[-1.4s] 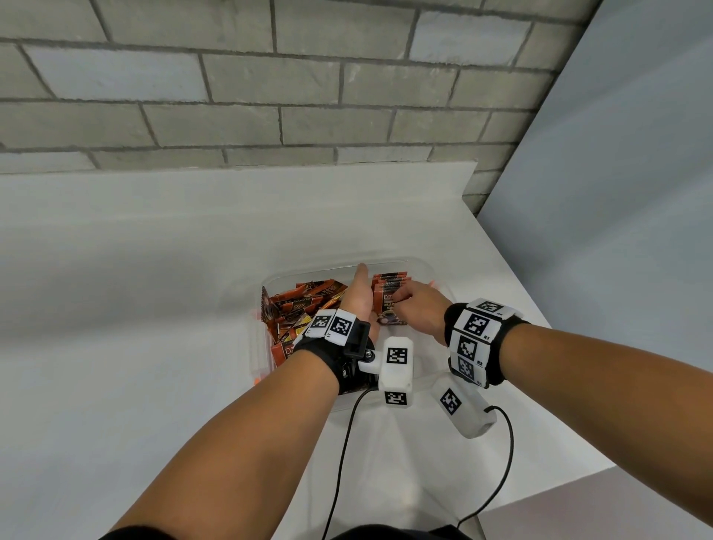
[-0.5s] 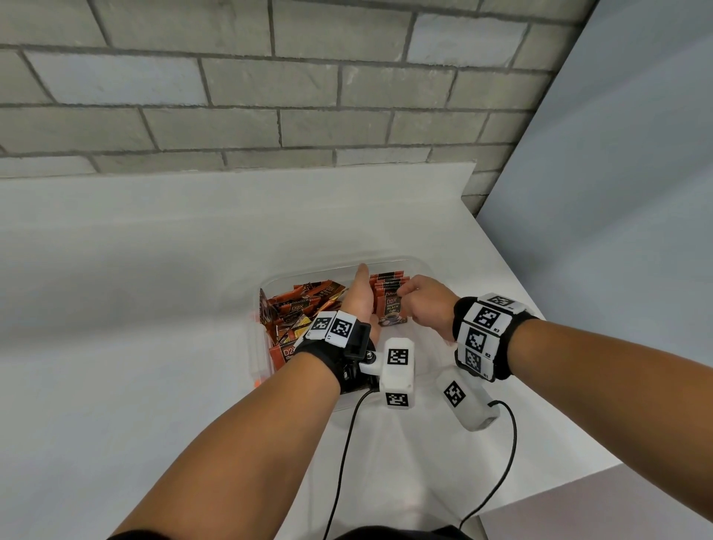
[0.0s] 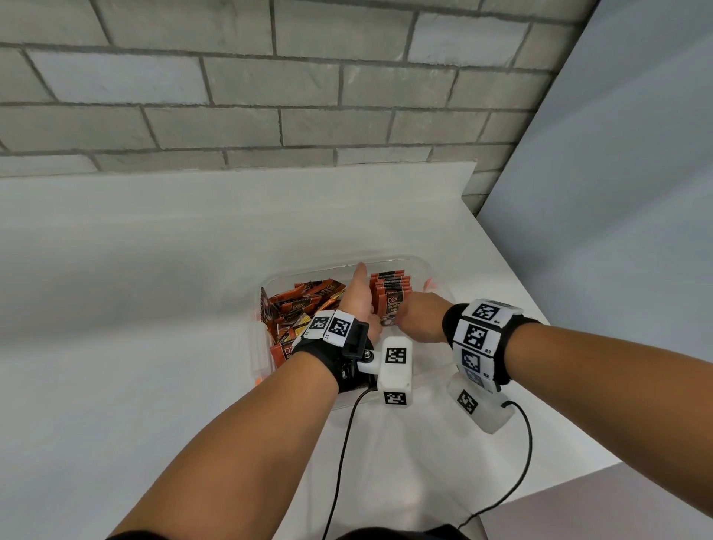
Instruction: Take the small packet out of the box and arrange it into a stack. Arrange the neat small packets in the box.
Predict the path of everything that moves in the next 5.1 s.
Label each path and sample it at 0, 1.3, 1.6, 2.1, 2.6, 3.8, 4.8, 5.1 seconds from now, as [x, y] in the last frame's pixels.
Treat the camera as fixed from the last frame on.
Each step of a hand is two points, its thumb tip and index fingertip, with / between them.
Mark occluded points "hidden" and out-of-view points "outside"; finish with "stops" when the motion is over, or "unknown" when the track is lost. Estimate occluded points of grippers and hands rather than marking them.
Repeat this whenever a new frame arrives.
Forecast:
neat row of red coffee packets: [390, 293] [389, 291] [389, 292] [383, 310] stops
bunch of orange coffee packets: hidden hidden hidden [320, 351] [310, 355] [311, 288] [218, 359] [244, 330]
few orange coffee packets: hidden hidden hidden hidden hidden [317, 365] [309, 361] [335, 324]
left hand: [367, 263]/[382, 288] [365, 264]/[376, 296] [365, 264]/[375, 294] [239, 235]/[260, 242] [260, 336]/[250, 318] [249, 291]/[263, 261] [226, 337]/[242, 309] [252, 310]/[262, 297]
right hand: [404, 318]/[410, 333] [403, 322]/[412, 328] [403, 313]/[409, 322] [428, 272]/[422, 271] [334, 365]/[338, 326] [327, 278]/[318, 261] [316, 362]/[314, 350] [335, 313]/[332, 307]

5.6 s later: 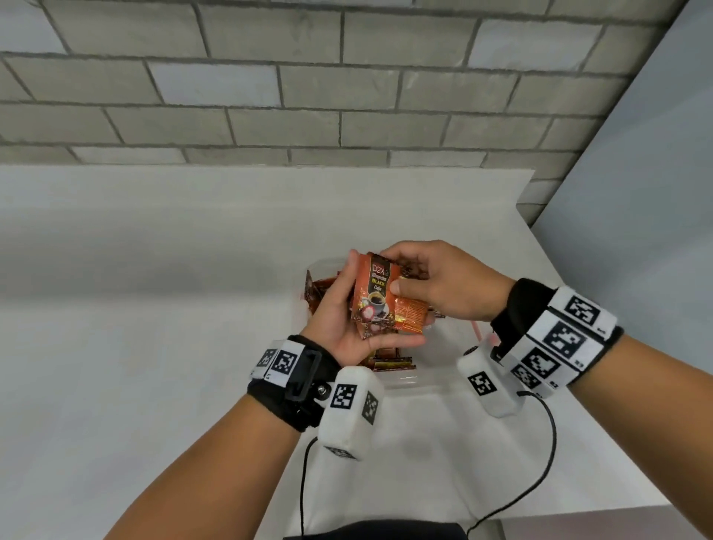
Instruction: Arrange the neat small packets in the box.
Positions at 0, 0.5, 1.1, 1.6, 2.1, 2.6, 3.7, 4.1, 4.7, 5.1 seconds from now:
bunch of orange coffee packets: [381, 301] [376, 288] [382, 299] [395, 295] [398, 300] [396, 313] [414, 323] [422, 320] [424, 302] [431, 303]
left hand: [372, 251]/[417, 272] [378, 285]/[393, 267] [382, 298]/[392, 286] [393, 309]/[394, 288] [392, 305]/[391, 290] [396, 313]/[399, 302] [392, 303]/[401, 296] [389, 310]/[396, 311] [378, 301]/[397, 308] [399, 297]/[410, 304]
right hand: [386, 283]/[370, 266] [385, 286]/[371, 243] [391, 298]/[390, 281] [414, 297]/[407, 291] [418, 299]/[411, 283] [420, 306]/[411, 290] [436, 319]/[429, 298] [446, 309]/[428, 293] [434, 295]/[420, 283] [431, 303]/[420, 289]

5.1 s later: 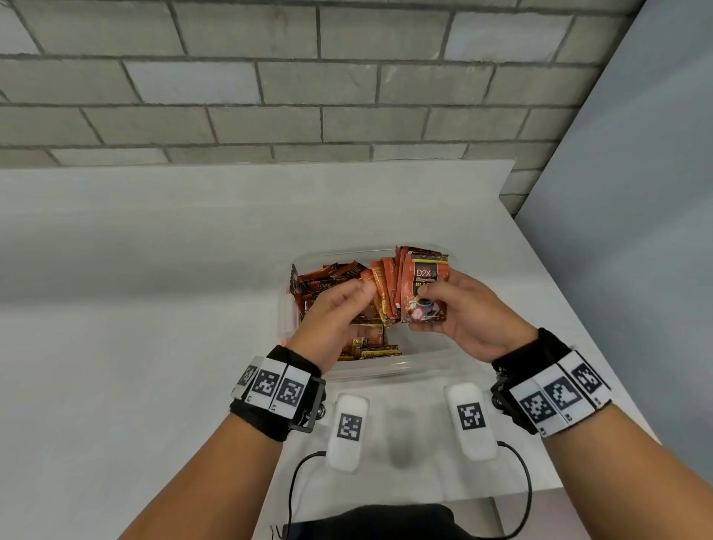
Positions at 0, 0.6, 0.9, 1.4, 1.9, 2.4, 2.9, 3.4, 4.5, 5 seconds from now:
bunch of orange coffee packets: [408, 286] [379, 300] [383, 309] [384, 294] [382, 301] [375, 303] [358, 291] [358, 288] [317, 281] [319, 281]
orange coffee packet: hidden hidden hidden hidden hidden [386, 301] [400, 272] [399, 272] [415, 292] [416, 293]
left hand: [380, 284]/[392, 291] [381, 295]/[390, 283] [402, 300]/[404, 294] [401, 287]/[411, 283] [395, 292]/[406, 287] [397, 302]/[405, 287] [372, 268]/[383, 261] [387, 286]/[375, 260] [329, 262]/[334, 264] [329, 263]/[333, 265]
right hand: [413, 289]/[401, 276] [363, 322]/[384, 225] [376, 337]/[357, 235] [374, 334]/[366, 241] [377, 333]/[359, 253] [391, 296]/[389, 253] [406, 284]/[416, 275] [414, 255]/[412, 255] [427, 282]/[428, 284] [426, 278]/[426, 272]

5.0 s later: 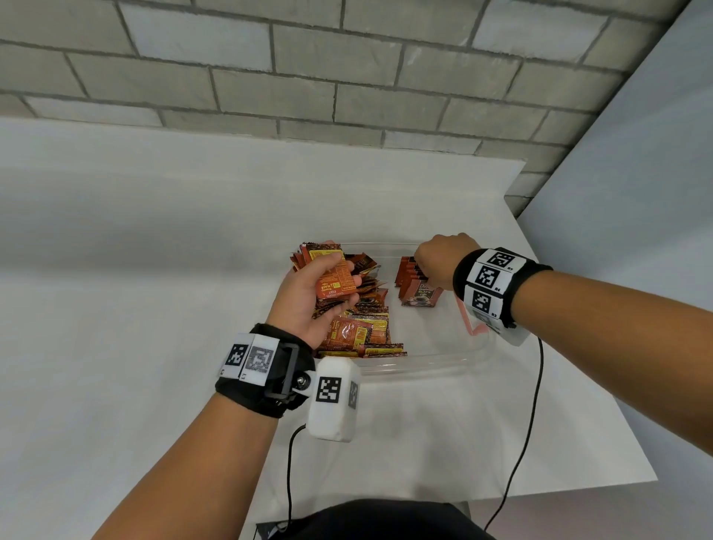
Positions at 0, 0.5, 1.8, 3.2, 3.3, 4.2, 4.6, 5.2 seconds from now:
bunch of orange coffee packets: [330, 273] [348, 283] [358, 280] [329, 274] [329, 274] [361, 281] [357, 282] [362, 277]
orange coffee packet: hidden hidden [389, 286] [422, 294] [422, 296] hidden hidden hidden
orange coffee packet: hidden hidden hidden hidden hidden [374, 287] [406, 272] [398, 294]
left hand: [341, 255]/[346, 257] [355, 272]/[361, 269] [383, 295]/[389, 256] [349, 266]/[346, 243] [348, 265]/[346, 243] [378, 281]/[383, 264] [367, 257]/[383, 258] [396, 279]/[386, 247]
right hand: [433, 277]/[434, 270] [418, 267]/[427, 265] [399, 276]/[390, 255] [438, 282]/[437, 288] [438, 283]/[438, 290] [380, 285]/[370, 258] [403, 281]/[406, 268] [404, 277]/[392, 267]

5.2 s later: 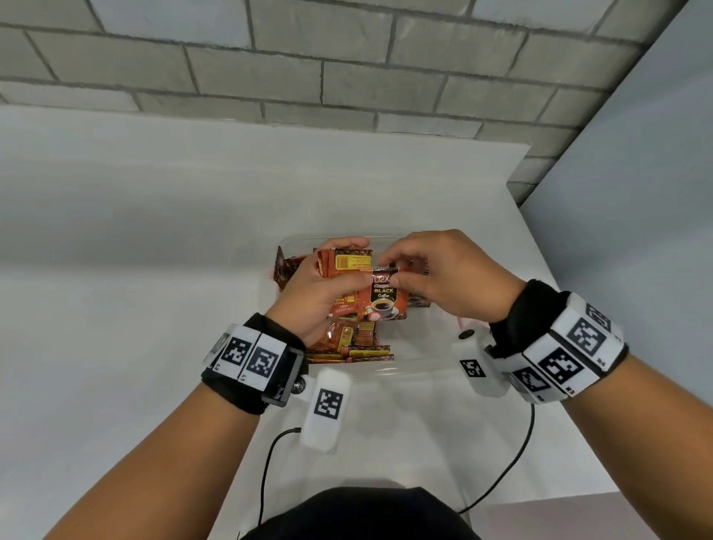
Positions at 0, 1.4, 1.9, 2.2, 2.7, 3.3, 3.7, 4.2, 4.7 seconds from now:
bunch of orange coffee packets: [343, 276] [277, 246] [280, 245] [282, 248] [325, 273] [321, 272] [343, 274] [324, 272] [323, 270]
orange coffee packet: [382, 295] [412, 295] [413, 298] [414, 297] hidden hidden hidden hidden hidden
orange coffee packet: hidden hidden hidden hidden [353, 282] [365, 276] [379, 294] [418, 300] [415, 300]
left hand: [379, 279]/[370, 243] [296, 227]/[295, 207] [299, 226]/[298, 210] [300, 228]/[301, 215] [353, 275]/[361, 257] [353, 268]/[357, 254] [374, 276]/[371, 249] [345, 254]/[343, 248] [343, 253]/[342, 248]
right hand: [388, 276]/[376, 266] [432, 282]/[431, 283] [433, 280]/[434, 280] [429, 282]/[437, 274] [364, 267]/[361, 232] [374, 311]/[372, 291] [388, 276]/[372, 255] [438, 291]/[434, 290] [433, 279]/[434, 282]

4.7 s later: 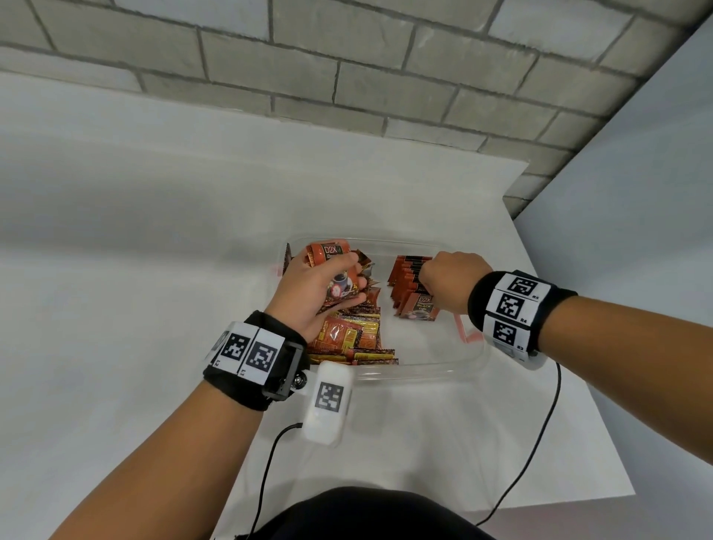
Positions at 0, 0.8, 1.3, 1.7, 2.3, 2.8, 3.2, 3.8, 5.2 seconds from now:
neat row of red coffee packets: [409, 283] [409, 283] [409, 283] [409, 283] [409, 283] [409, 283] [409, 283] [416, 289] [431, 315]
bunch of orange coffee packets: [335, 271] [344, 281] [361, 296] [372, 303] [350, 283] [344, 282] [344, 282] [348, 284] [362, 276]
orange coffee packet: hidden hidden [383, 294] [395, 303] [435, 307] [421, 312] [418, 311] [424, 311] hidden
left hand: [357, 255]/[355, 250] [356, 273]/[365, 270] [393, 291]/[397, 274] [408, 307]/[403, 277] [378, 274]/[371, 255] [370, 274]/[366, 254] [369, 273]/[366, 256] [365, 273]/[365, 264] [384, 287]/[387, 267]
right hand: [438, 286]/[438, 289] [427, 277]/[442, 279] [400, 292]/[389, 259] [402, 284]/[394, 273] [439, 293]/[431, 288] [441, 314]/[438, 307] [434, 300]/[436, 298] [428, 301]/[432, 281] [405, 269]/[395, 245]

